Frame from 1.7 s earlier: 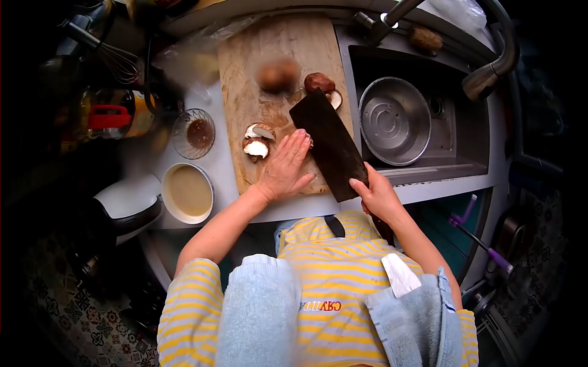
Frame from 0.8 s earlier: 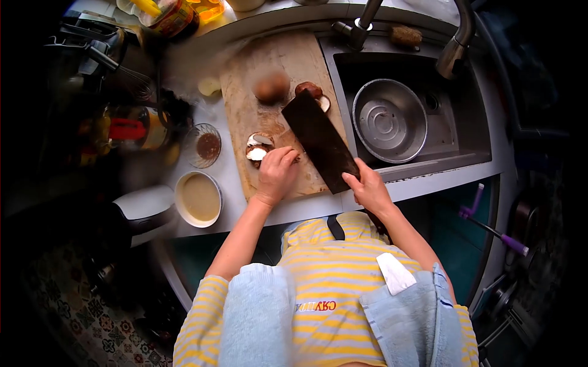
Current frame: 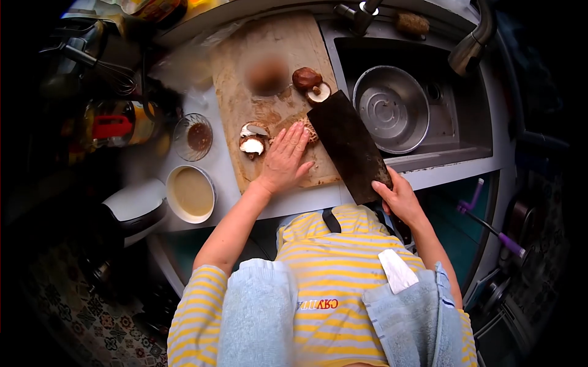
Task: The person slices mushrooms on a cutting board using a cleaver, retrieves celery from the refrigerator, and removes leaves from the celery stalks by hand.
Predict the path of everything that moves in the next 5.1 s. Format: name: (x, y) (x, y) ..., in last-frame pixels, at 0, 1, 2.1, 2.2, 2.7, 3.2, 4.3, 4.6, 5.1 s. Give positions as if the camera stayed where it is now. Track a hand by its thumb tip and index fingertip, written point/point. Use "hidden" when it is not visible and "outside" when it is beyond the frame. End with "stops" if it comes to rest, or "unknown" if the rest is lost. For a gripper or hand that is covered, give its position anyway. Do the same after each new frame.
dark steel cleaver: (350, 147) (324, 133) (333, 136) (332, 135) (366, 127) (389, 142) (356, 147) (348, 148) (342, 146)
brown shiitake mushroom: (303, 133) hidden (288, 130) (284, 133) (271, 140) hidden hidden hidden hidden
brown shiitake mushroom: (319, 92) (319, 92) (319, 92) (319, 92) (319, 92) (324, 89) (308, 126) stops
left hand: (310, 163)/(308, 131) (305, 144)/(307, 130) (311, 152)/(315, 123) (311, 151)/(315, 126) (319, 142)/(322, 126) (318, 104)/(327, 91) (306, 154)/(307, 126) stops
right hand: (375, 185)/(374, 171) (350, 173)/(355, 161) (352, 175)/(361, 159) (352, 176)/(361, 162) (383, 174)/(382, 167) (397, 185)/(397, 181) (381, 187)/(382, 182) (375, 188)/(376, 183) (371, 187)/(373, 178)

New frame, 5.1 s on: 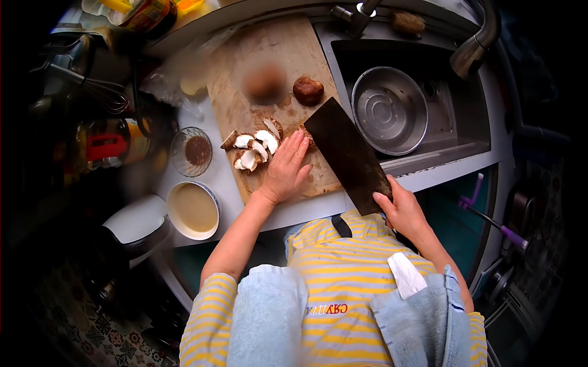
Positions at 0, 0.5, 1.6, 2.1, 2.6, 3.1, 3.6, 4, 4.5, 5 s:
dark steel cleaver: (347, 155) (325, 142) (354, 145) (327, 132) (368, 140) (376, 149) (366, 150) (364, 150) (360, 146) (335, 134)
brown shiitake mushroom: (306, 137) (307, 140) (305, 132) (305, 132) (304, 145) (313, 122) (308, 137) stops
left hand: (307, 166)/(308, 139) (308, 164)/(309, 137) (318, 165)/(315, 130) (316, 163)/(315, 131) (310, 162)/(311, 146) (316, 135)/(314, 120) (310, 162)/(311, 136) (314, 166)/(318, 139) stops
right hand: (378, 196)/(379, 186) (350, 182)/(358, 164) (385, 183)/(383, 174) (350, 170)/(359, 156) (389, 179)/(387, 172) (393, 186)/(391, 178) (389, 185)/(387, 176) (394, 183)/(392, 174) (391, 178)/(389, 168) (363, 171)/(367, 156)

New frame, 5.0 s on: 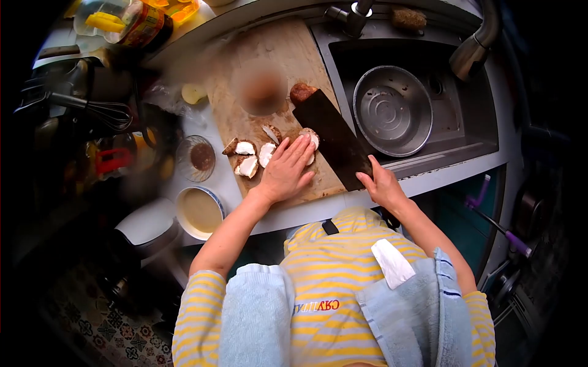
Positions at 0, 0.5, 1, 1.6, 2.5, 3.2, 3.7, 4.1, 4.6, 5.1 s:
dark steel cleaver: (333, 139) (352, 133) (363, 136) (331, 151) (306, 165) (363, 164) (364, 160) (332, 163) (351, 161) (352, 161)
brown shiitake mushroom: (308, 140) (306, 157) (291, 137) hidden hidden hidden hidden hidden hidden hidden
brown shiitake mushroom: (254, 93) (254, 93) (254, 93) (254, 93) (254, 93) (254, 93) (259, 87) (258, 82) (261, 81) (292, 156)
pile of mushroom slices: (250, 156) (250, 156) (250, 156) (234, 148) (237, 155) (234, 145) (230, 138) stops
left hand: (309, 172)/(313, 143) (312, 156)/(309, 140) (319, 155)/(314, 142) (238, 159)/(219, 148) (279, 160)/(281, 148) (281, 146)/(239, 121) (259, 103)/(245, 78) (248, 90)/(239, 75) (259, 90)/(244, 77) (286, 177)/(296, 166)
right hand: (360, 177)/(365, 160) (380, 176)/(381, 168) (383, 184)/(383, 174) (380, 190)/(376, 178) (359, 169)/(340, 162) (412, 205)/(409, 196) (407, 206)/(406, 198) (380, 190)/(377, 180) (391, 195)/(391, 188) (388, 200)/(387, 193)

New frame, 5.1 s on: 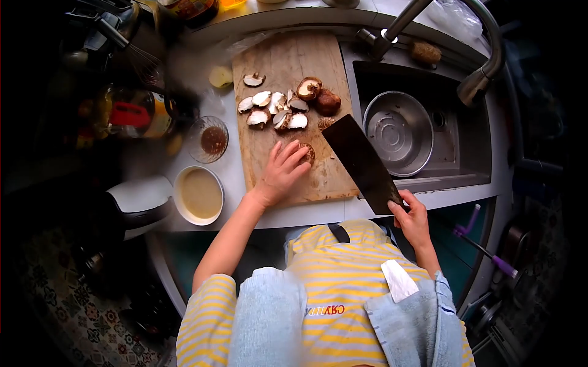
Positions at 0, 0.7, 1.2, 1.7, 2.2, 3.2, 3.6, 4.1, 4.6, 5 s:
dark steel cleaver: (362, 164) (343, 171) (341, 170) (323, 158) (335, 146) (326, 151) (331, 150) (350, 164) (328, 150) (367, 137)
left hand: (297, 172)/(310, 161) (302, 190)/(302, 161) (301, 190)/(302, 161) (300, 190)/(303, 159) (295, 190)/(293, 167) (310, 184)/(307, 150) (304, 176)/(300, 161) (312, 178)/(310, 146) (310, 173)/(311, 143) (320, 157)/(319, 137)
right hand: (391, 205)/(391, 198) (376, 204)/(374, 197) (373, 202)/(373, 195) (356, 191)/(358, 177) (364, 187)/(368, 184) (355, 183)/(359, 167) (363, 187)/(365, 180) (378, 195)/(379, 189) (353, 182)/(359, 164) (386, 181)/(388, 178)

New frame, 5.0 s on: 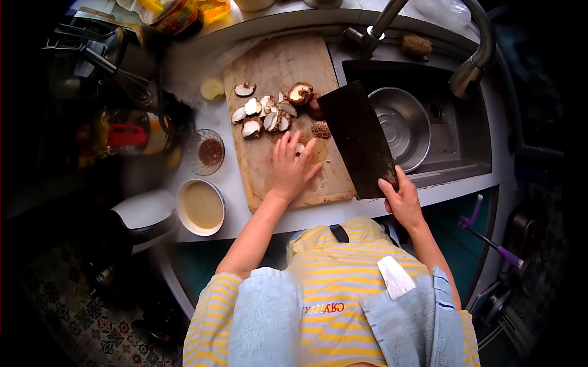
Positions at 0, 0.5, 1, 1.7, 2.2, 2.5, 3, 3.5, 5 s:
dark steel cleaver: (359, 139) (320, 175) (323, 190) (326, 152) (332, 171) (330, 178) (322, 178) (296, 164) (308, 160)
brown shiitake mushroom: (300, 94) (300, 94) (303, 93) (292, 169) (290, 166) (288, 168) (286, 170) (283, 171) (285, 162)
left hand: (314, 162)/(312, 142) (292, 151)/(294, 141) (302, 102)/(301, 84) (286, 169)/(284, 157) (297, 200)/(289, 171) (290, 200)/(285, 172) (291, 201)/(285, 171) (290, 203)/(285, 171) (299, 201)/(290, 165)
right hand: (381, 182)/(383, 179) (374, 188)/(362, 180) (370, 204)/(365, 198) (362, 181)/(362, 177) (368, 201)/(369, 197) (365, 206)/(366, 204) (356, 207)/(359, 201) (327, 195)/(332, 180) (340, 188)/(341, 176)

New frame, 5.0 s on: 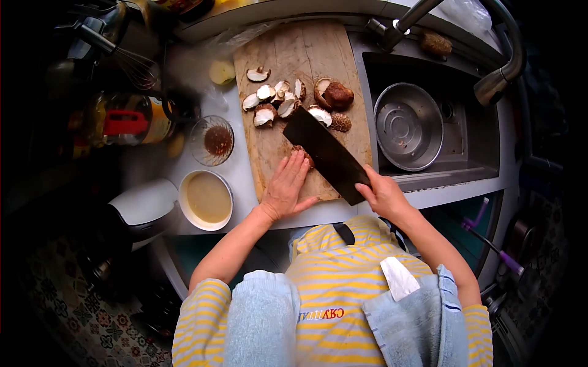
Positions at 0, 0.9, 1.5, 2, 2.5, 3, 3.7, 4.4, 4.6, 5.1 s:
dark steel cleaver: (326, 154) (357, 163) (333, 150) (369, 121) (401, 152) (335, 183) (353, 153) (346, 173) (342, 173) (308, 156)
brown shiitake mushroom: (302, 156) (314, 159) (314, 157) (311, 152) (323, 143) (323, 143) hidden hidden hidden hidden
dark reddish-brown mushroom: (338, 95) (338, 95) (338, 95) (338, 95) (343, 95) (315, 84) (306, 165) (301, 165) (298, 165) (296, 166)
left hand: (314, 197)/(307, 159) (320, 192)/(313, 156) (318, 190)/(314, 156) (320, 171)/(326, 155) (334, 102)/(335, 82) (320, 100)/(304, 73) (299, 183)/(290, 156) (314, 202)/(304, 172) stops
right hand: (359, 187)/(361, 174) (388, 196)/(391, 193) (363, 185)/(365, 171) (395, 166)/(397, 166) (420, 195)/(419, 193) (380, 199)/(384, 196) (391, 188)/(393, 185) (387, 199)/(392, 195) (381, 199)/(386, 192) (342, 182)/(347, 173)

